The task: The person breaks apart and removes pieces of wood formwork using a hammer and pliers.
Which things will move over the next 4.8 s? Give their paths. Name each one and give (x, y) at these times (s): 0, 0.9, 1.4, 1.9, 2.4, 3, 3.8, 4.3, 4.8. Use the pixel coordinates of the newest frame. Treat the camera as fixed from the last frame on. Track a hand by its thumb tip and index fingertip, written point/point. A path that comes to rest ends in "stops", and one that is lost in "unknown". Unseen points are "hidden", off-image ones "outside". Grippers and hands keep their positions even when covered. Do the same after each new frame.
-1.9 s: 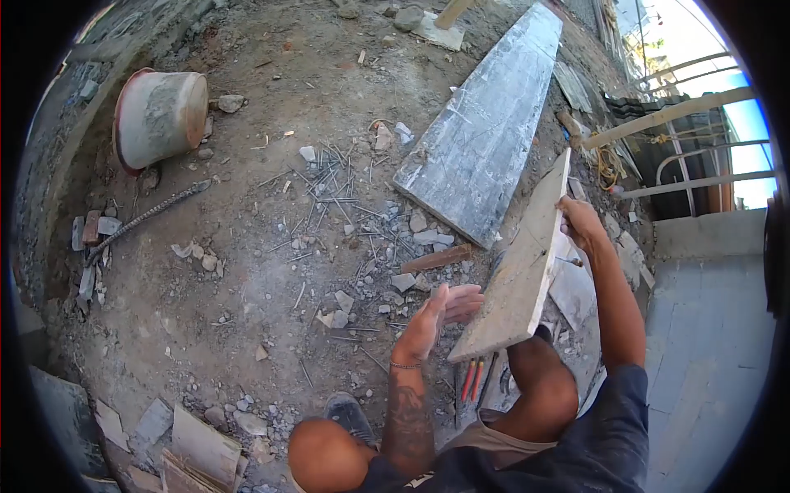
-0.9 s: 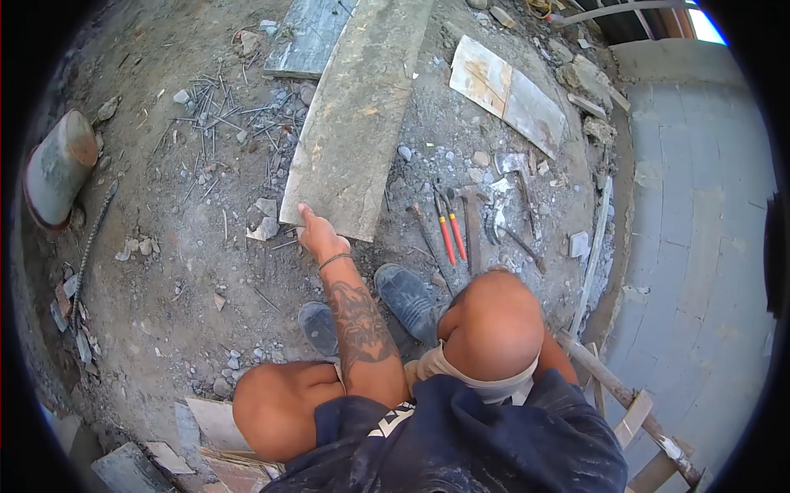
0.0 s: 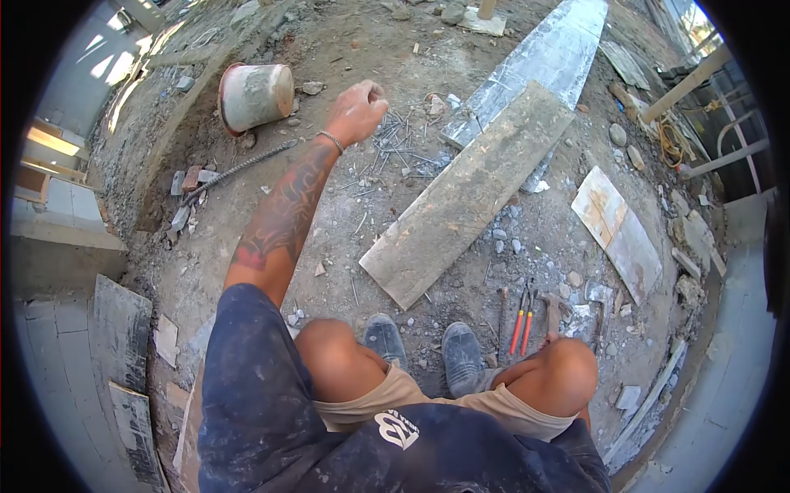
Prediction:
long pale plywood board: (469, 195) (455, 209) (456, 212) (447, 232) (451, 218) (453, 216) (454, 212) (461, 211) (451, 221)
claw hammer: (553, 320) (443, 255) (415, 241) (423, 228) (396, 268) (408, 257) (423, 253) (403, 271) (456, 227)
left hand: (380, 106)/(372, 98) (402, 271)/(376, 243) (394, 281)/(373, 266) (394, 281)/(373, 269) (394, 281)/(373, 269) (394, 281)/(374, 268) (394, 282)/(374, 269) (393, 282)/(376, 268) (408, 244)/(383, 222)
right hand: (538, 340)/(537, 341) (470, 289)/(478, 278) (422, 281)/(434, 283) (416, 268)/(428, 267) (413, 288)/(423, 287) (411, 289)/(419, 287) (414, 285)/(421, 284) (414, 293)/(426, 290) (444, 255)/(446, 265)

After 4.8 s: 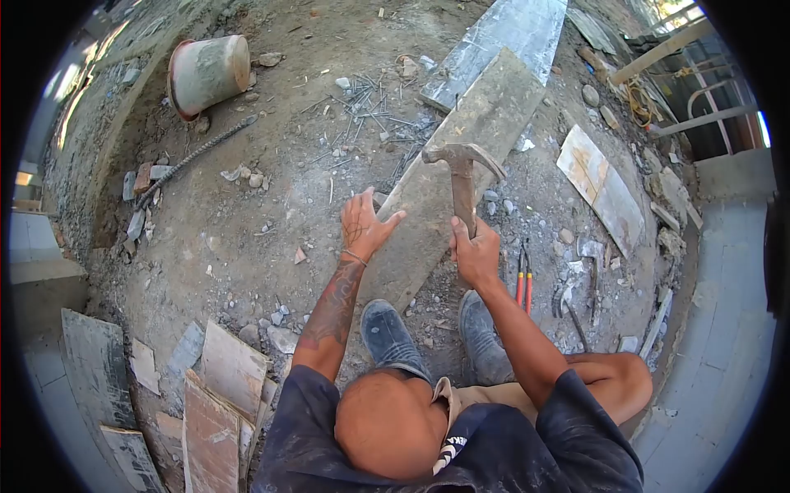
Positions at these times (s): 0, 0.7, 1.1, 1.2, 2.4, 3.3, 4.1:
long pale plywood board: (444, 185) (375, 243) (390, 236) (390, 242) (393, 258) stops
claw hammer: (463, 189) (503, 177) (513, 182) (518, 195) (508, 187) (507, 202) (466, 192)
left hand: (401, 213)/(369, 193) (339, 250)/(310, 252) (356, 239)/(335, 233) (365, 242)/(349, 234) (398, 242)/(382, 230) (398, 240)/(382, 229) (395, 229)/(379, 221)
right hand: (452, 220)/(453, 231) (485, 202)/(479, 214) (493, 209)/(488, 213) (494, 215)/(488, 217) (489, 218)/(488, 232) (493, 230)/(495, 244) (467, 221)/(477, 224)

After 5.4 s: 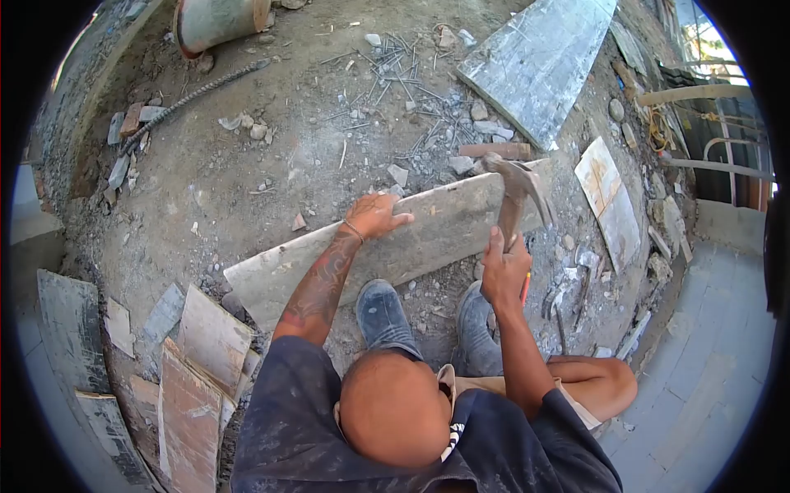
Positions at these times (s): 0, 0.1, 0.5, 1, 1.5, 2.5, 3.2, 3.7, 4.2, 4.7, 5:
long pale plywood board: (401, 243) (400, 241) (402, 239) (405, 240) (401, 235) (423, 209) (393, 215) stops
claw hammer: (511, 207) (534, 209) (544, 197) (493, 221) (476, 213) (536, 306) stops
rebar pry bar: hidden hidden hidden hidden hidden (506, 273) (542, 277) (568, 254) (492, 259) (507, 253) (503, 249)
steel nail: hidden hidden hidden hidden hidden (470, 205) (461, 240) (457, 247) stops
steel nail: hidden hidden hidden hidden hidden (272, 240) (284, 257) (290, 260) stops
left hand: (412, 215)/(393, 202) (411, 213)/(391, 201) (410, 219)/(391, 204) (411, 221)/(392, 206) (409, 225)/(390, 207) (409, 235)/(411, 225) (397, 250)/(404, 239) (415, 253)/(402, 220) (416, 253)/(394, 207) stops
right hand: (490, 241)/(493, 247) (511, 231)/(504, 240) (512, 226)/(513, 234) (487, 237)/(489, 238) (469, 237)/(478, 244) (507, 287)/(519, 287) (534, 293)/(541, 287) (576, 268)/(583, 266) (510, 271)/(531, 272) (531, 270)/(550, 264) (527, 256)/(539, 250)

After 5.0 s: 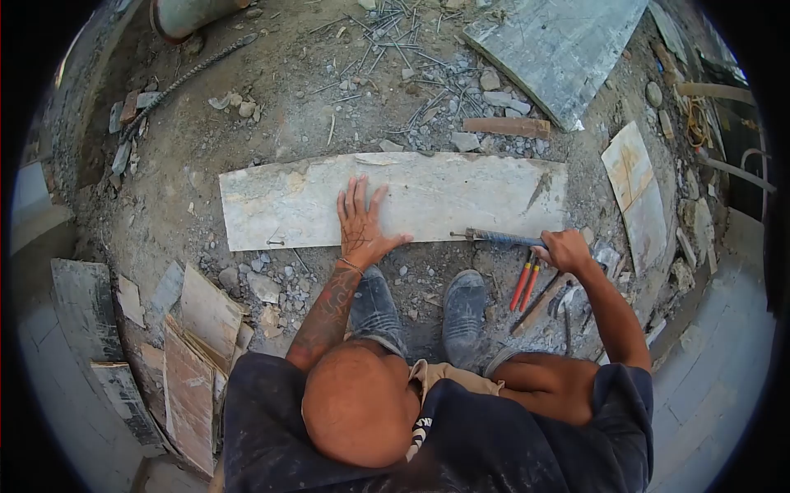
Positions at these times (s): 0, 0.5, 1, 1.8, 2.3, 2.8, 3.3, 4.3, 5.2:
rebar pry bar: (509, 239) (547, 265) (526, 258) (501, 250) (513, 254) (579, 285) (555, 299) (258, 233) (247, 252)
steel nail: (458, 233) (458, 233) (458, 233) (458, 233) (463, 224) (521, 220) hidden hidden hidden
left hand: (410, 239)/(385, 188) (410, 235)/(384, 183) (421, 240)/(390, 182) (421, 240)/(388, 181) (423, 230)/(386, 174) (423, 230)/(388, 175) (486, 263)/(498, 250) (247, 225)/(226, 214) (252, 222)/(227, 214)
right hand: (534, 251)/(549, 245) (582, 287)/(602, 295) (553, 279)/(565, 284) (536, 270)/(549, 274) (541, 284)/(557, 286) (603, 321)/(619, 326) (587, 339)/(603, 340) (267, 240)/(277, 240) (250, 256)/(259, 253)

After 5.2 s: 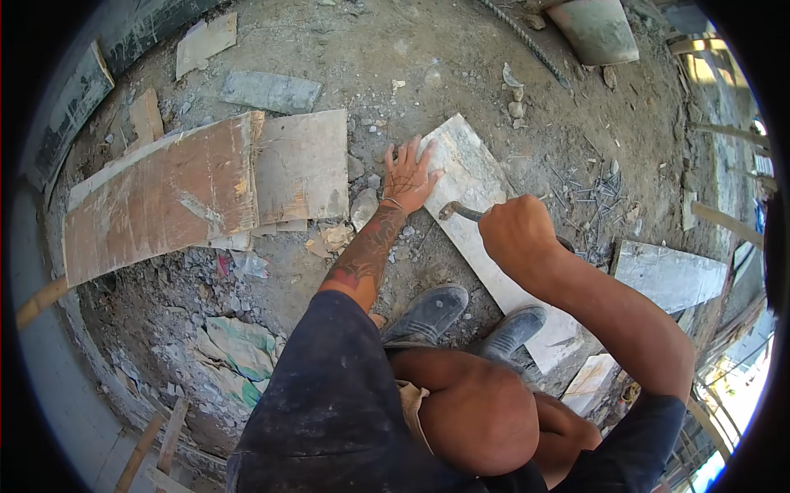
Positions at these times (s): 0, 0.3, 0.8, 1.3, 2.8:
long pale plywood board: (494, 240) (494, 240) (494, 240) (498, 234) (512, 244)
rebar pry bar: (474, 216) (490, 246) (490, 256) (487, 266) (507, 272)
steel nail: (442, 216) (442, 216) (442, 216) (449, 224) (434, 191)
left hand: (440, 173)/(433, 141) (440, 172)/(433, 140) (441, 170)/(433, 139) (439, 170)/(430, 140) (438, 229)/(449, 217)
right hand: (504, 238)/(503, 240) (521, 267)/(527, 272) (518, 284)/(528, 288) (513, 296)/(524, 300) (525, 302)/(533, 302)

